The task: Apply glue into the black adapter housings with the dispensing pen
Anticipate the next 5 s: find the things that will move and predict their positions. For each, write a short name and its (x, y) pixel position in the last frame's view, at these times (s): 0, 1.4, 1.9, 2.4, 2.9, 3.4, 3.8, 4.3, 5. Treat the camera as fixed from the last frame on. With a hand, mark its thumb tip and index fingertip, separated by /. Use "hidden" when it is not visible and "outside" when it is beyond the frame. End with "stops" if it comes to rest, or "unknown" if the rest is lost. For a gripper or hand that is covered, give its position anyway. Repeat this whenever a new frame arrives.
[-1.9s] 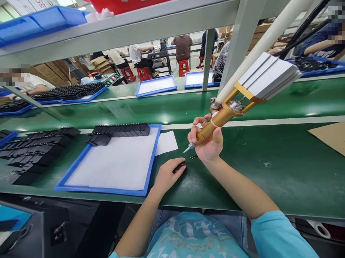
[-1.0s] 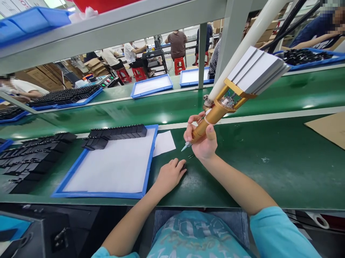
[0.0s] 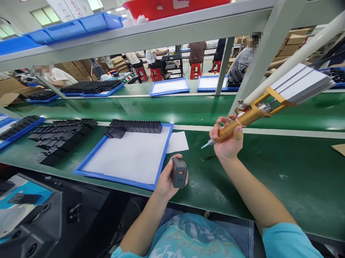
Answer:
gold glue dispensing pen: (247, 118) (269, 131) (288, 115) (296, 103) stops
white wiping cloth: (178, 142) (178, 142) (178, 142) (178, 142) (181, 138) (183, 139) (182, 139) (210, 162) (189, 153)
black tweezers: (209, 158) (209, 158) (209, 158) (209, 158) (209, 158) (209, 158) (214, 161) (261, 159) (313, 173)
left hand: (172, 159)/(181, 157) (125, 132)/(114, 124) (127, 129)/(113, 122) (159, 140)/(161, 133) (182, 147)/(185, 141) (185, 142)/(185, 134) (189, 144)/(187, 135) (219, 171)/(219, 159) (194, 155)/(192, 147)
right hand: (239, 125)/(230, 118) (253, 136)/(267, 127) (253, 130)/(267, 124) (235, 137)/(253, 127) unknown

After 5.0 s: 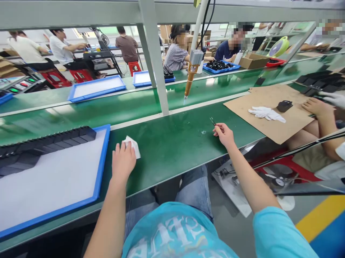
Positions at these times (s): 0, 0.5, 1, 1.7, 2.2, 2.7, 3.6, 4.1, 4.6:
white wiping cloth: (132, 147) (170, 134) (245, 205) (141, 131) (257, 176) (234, 125) (265, 152) (259, 171) (172, 122)
black tweezers: (213, 123) (219, 122) (228, 122) (240, 139) (303, 200) (296, 207) (315, 232) (302, 202) (259, 154)
left hand: (135, 145)/(134, 139) (169, 135)/(174, 132) (162, 131)/(160, 124) (152, 135)/(148, 129) (248, 165)/(254, 165) (239, 141)/(240, 136) (257, 151)/(261, 155) (257, 169)/(266, 170) (176, 124)/(177, 120)
right hand: (215, 127)/(215, 126) (220, 126)/(220, 125) (228, 124)/(227, 125) (241, 139)/(241, 138) (299, 198)/(299, 196) (295, 208)/(293, 206) (311, 231)/(309, 232) (301, 200)/(300, 201) (262, 152)/(256, 151)

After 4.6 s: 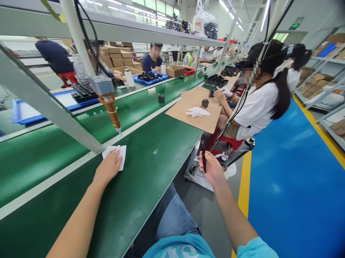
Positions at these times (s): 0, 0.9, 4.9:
white wiping cloth: (116, 156) (115, 157) (63, 196)
black tweezers: (204, 156) (170, 135) (176, 139)
right hand: (205, 154)/(202, 153) (174, 134)/(174, 132) (66, 213)/(59, 215)

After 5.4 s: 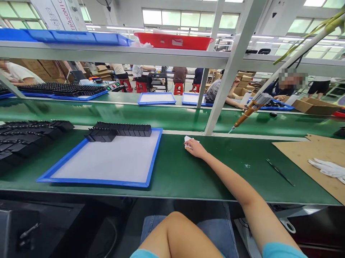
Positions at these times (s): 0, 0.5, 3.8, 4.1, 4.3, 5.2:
gold glue dispensing pen: (249, 113) (249, 113) (249, 113) (249, 113) (249, 113) (242, 115)
white wiping cloth: (188, 141) (192, 143) hidden (200, 183) (202, 155) (201, 146)

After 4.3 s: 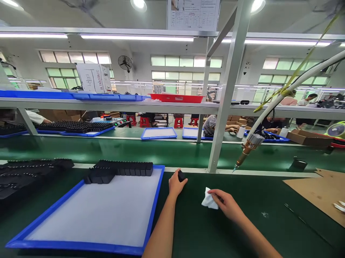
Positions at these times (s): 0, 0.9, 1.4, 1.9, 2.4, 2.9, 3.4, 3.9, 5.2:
gold glue dispensing pen: (246, 151) (243, 152) (235, 159) (223, 152) (225, 152) (226, 152) (225, 151) (223, 152) (222, 152)
black adapter housing: (181, 176) (182, 176) (182, 176) (188, 179) (188, 179) (190, 180) (191, 181) (191, 180) (196, 180)
white wiping cloth: (210, 200) (208, 187) stops
left hand: (185, 179)/(181, 169) (186, 179)/(181, 169) (185, 180)/(181, 169) (194, 181)/(192, 173) (191, 177)/(190, 174) (195, 181)/(194, 173) (190, 179)/(188, 173) (194, 185)/(191, 178) (200, 186)/(196, 180)
right hand: (213, 197)/(207, 194) (235, 159)/(244, 150) (224, 162)/(224, 162) (211, 156)/(211, 157) (214, 154)/(213, 156) (214, 154)/(214, 156) (213, 155)/(217, 154) (214, 156)/(214, 155) (214, 156)/(213, 155)

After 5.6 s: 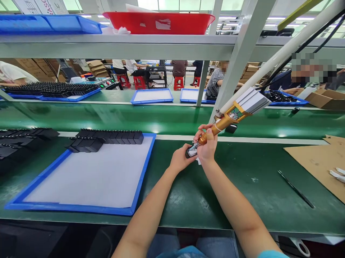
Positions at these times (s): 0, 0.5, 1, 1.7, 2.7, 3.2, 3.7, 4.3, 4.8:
black adapter housing: (191, 151) (191, 150) (182, 150) hidden hidden (173, 147) (169, 152) hidden hidden
left hand: (197, 157)/(193, 149) (196, 155)/(192, 146) (186, 154)/(185, 146) (184, 148)/(188, 145) (188, 155)/(189, 148) (168, 136)/(176, 135) (162, 143)/(166, 139) (104, 146)/(102, 132) (149, 128)/(142, 115)
right hand: (209, 128)/(207, 128) (210, 129)/(208, 126) (214, 128)/(214, 123) (213, 127)/(214, 122) (213, 126)/(214, 125) stops

